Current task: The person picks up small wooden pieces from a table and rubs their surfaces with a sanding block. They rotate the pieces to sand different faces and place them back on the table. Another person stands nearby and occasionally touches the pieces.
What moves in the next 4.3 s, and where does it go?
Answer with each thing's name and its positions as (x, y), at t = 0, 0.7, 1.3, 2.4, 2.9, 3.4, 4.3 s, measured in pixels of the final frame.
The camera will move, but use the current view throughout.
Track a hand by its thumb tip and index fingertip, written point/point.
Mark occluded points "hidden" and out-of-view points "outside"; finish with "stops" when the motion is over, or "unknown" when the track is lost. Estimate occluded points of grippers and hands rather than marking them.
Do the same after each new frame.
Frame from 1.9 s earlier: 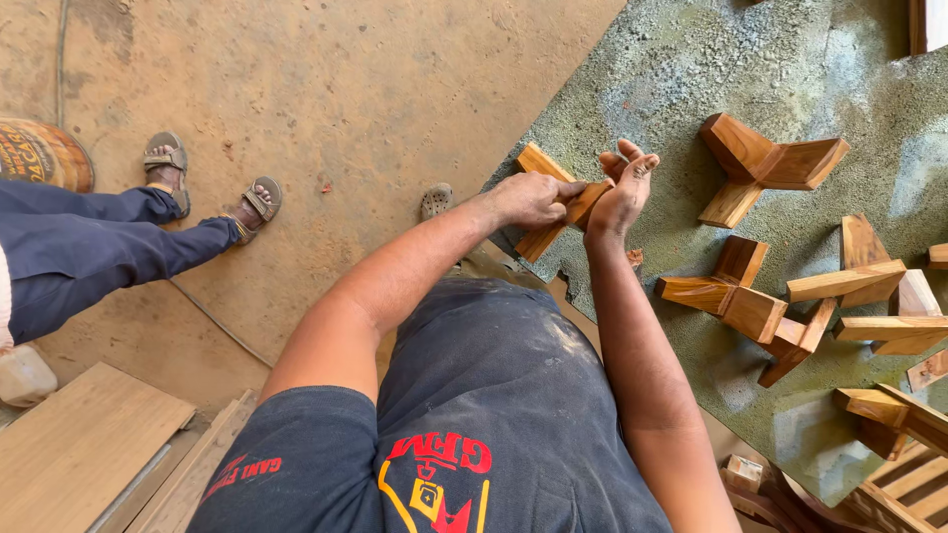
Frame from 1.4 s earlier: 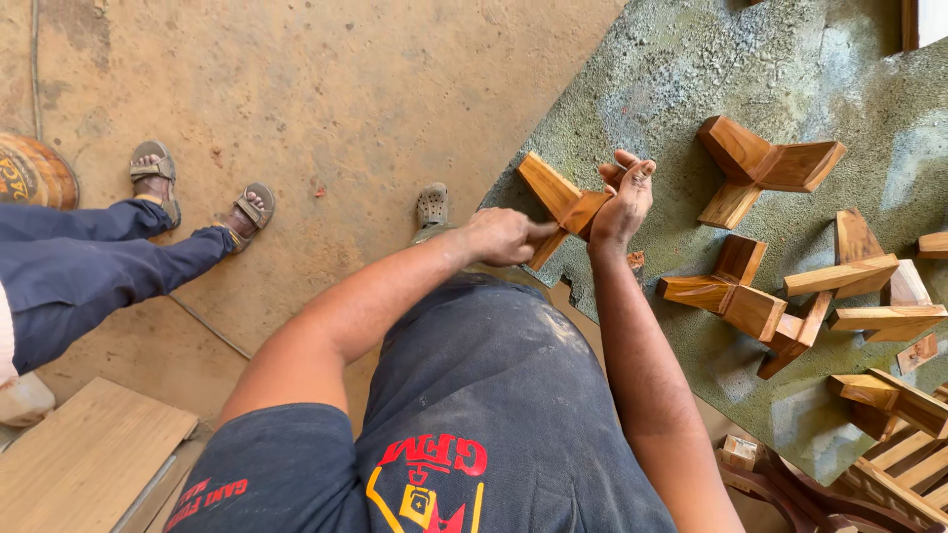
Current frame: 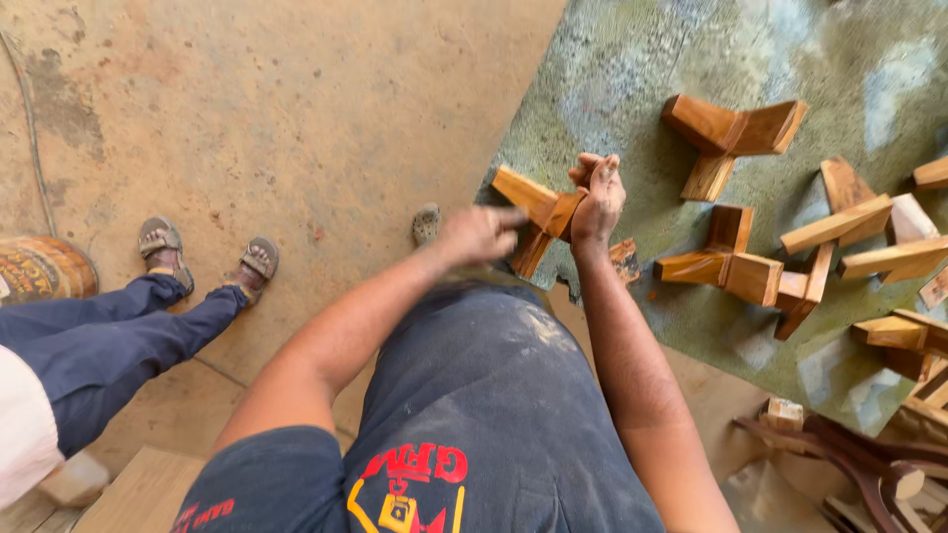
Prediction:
three-armed wooden furniture leg: (545, 212) (544, 211) (539, 185) (544, 164) (567, 158) (701, 137) (780, 162)
left hand: (514, 241)/(528, 211) (494, 242)/(507, 217) (452, 204)/(444, 168) (504, 242)/(530, 211) (495, 241)/(503, 213) (510, 228)/(513, 201) (485, 213)/(485, 191)
right hand: (614, 161)/(582, 160) (609, 159)/(577, 162) (569, 211)/(602, 170) (576, 215)/(607, 179) (609, 163)/(620, 146) (801, 186)/(784, 168) (745, 70)/(748, 60)

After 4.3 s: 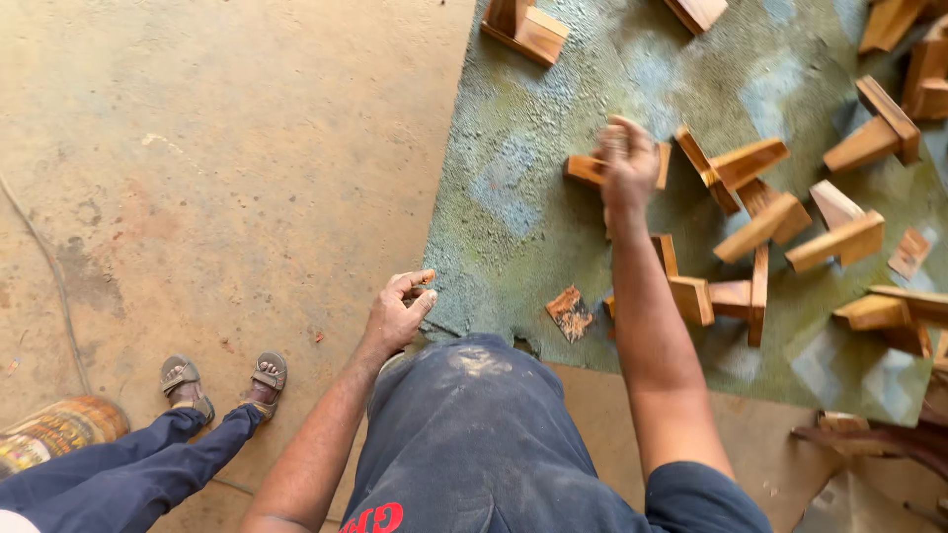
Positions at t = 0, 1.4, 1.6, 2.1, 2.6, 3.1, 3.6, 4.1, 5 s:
three-armed wooden furniture leg: (521, 28) (509, 218) (502, 262) stops
left hand: (431, 295)/(429, 275) (441, 285)/(437, 264) (446, 293)/(443, 270) (493, 292)/(488, 254) (503, 289)/(495, 244) (503, 290)/(496, 246) (513, 315)/(504, 271) (510, 314)/(509, 266) (476, 290)/(494, 261)
right hand: (611, 128)/(613, 118) (529, 245)/(543, 190) (531, 281)/(532, 224) (504, 301)/(506, 239) (518, 214)/(497, 214) (525, 215)/(500, 221) (524, 216)/(502, 225) (526, 213)/(506, 223) (515, 218)/(498, 225)

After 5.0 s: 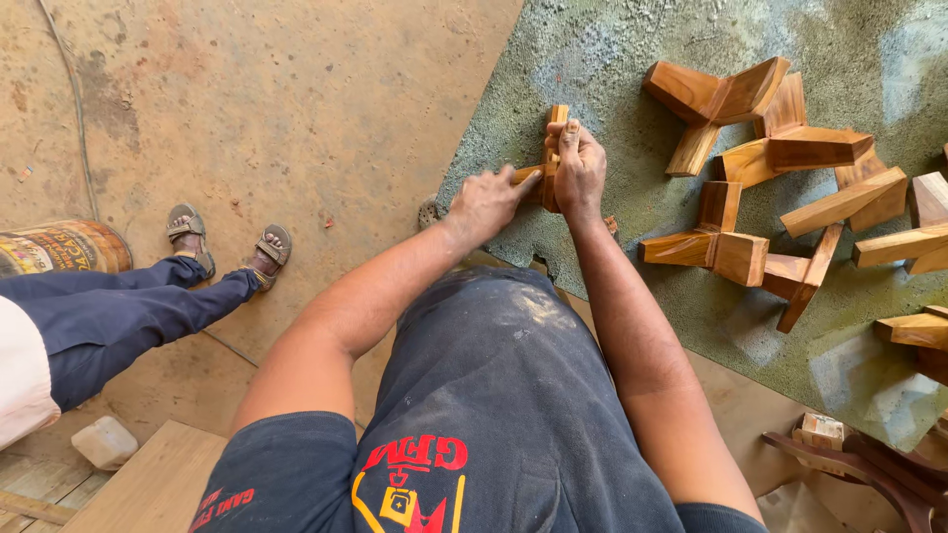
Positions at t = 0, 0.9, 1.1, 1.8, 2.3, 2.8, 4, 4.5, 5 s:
left hand: (506, 198)/(533, 172) (464, 202)/(487, 195) (472, 216)/(484, 191) (535, 237)/(550, 182) (573, 235)/(559, 146) (557, 235)/(565, 178) (529, 232)/(551, 201) (517, 249)/(520, 228) (509, 233)/(525, 204)
right hand: (573, 123)/(551, 130) (571, 124)/(549, 132) (563, 185)/(584, 133) (601, 114)/(594, 121) (598, 112)/(586, 119) (608, 110)/(592, 122) (621, 106)/(599, 123) stops

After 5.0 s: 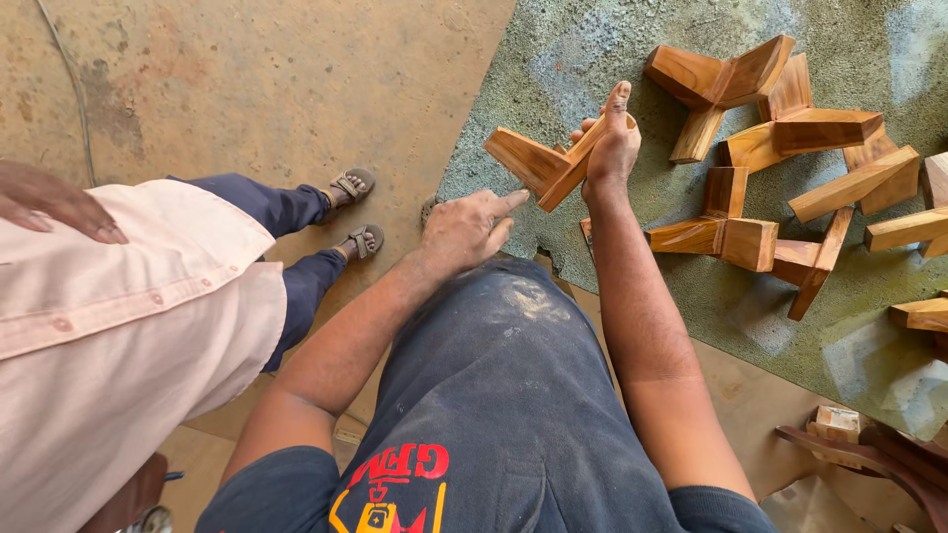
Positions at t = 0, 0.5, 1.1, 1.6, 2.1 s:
three-armed wooden furniture leg: (551, 169) (550, 168) (545, 169) (546, 168) (575, 158)
left hand: (512, 224)/(527, 194) (520, 228)/(541, 191) (524, 233)/(534, 200) (532, 224)/(548, 186) (502, 211)/(505, 180)
right hand: (626, 93)/(602, 113) (622, 92)/(601, 113) (614, 91)/(595, 110) (616, 93)/(598, 110) (665, 132)/(623, 134)

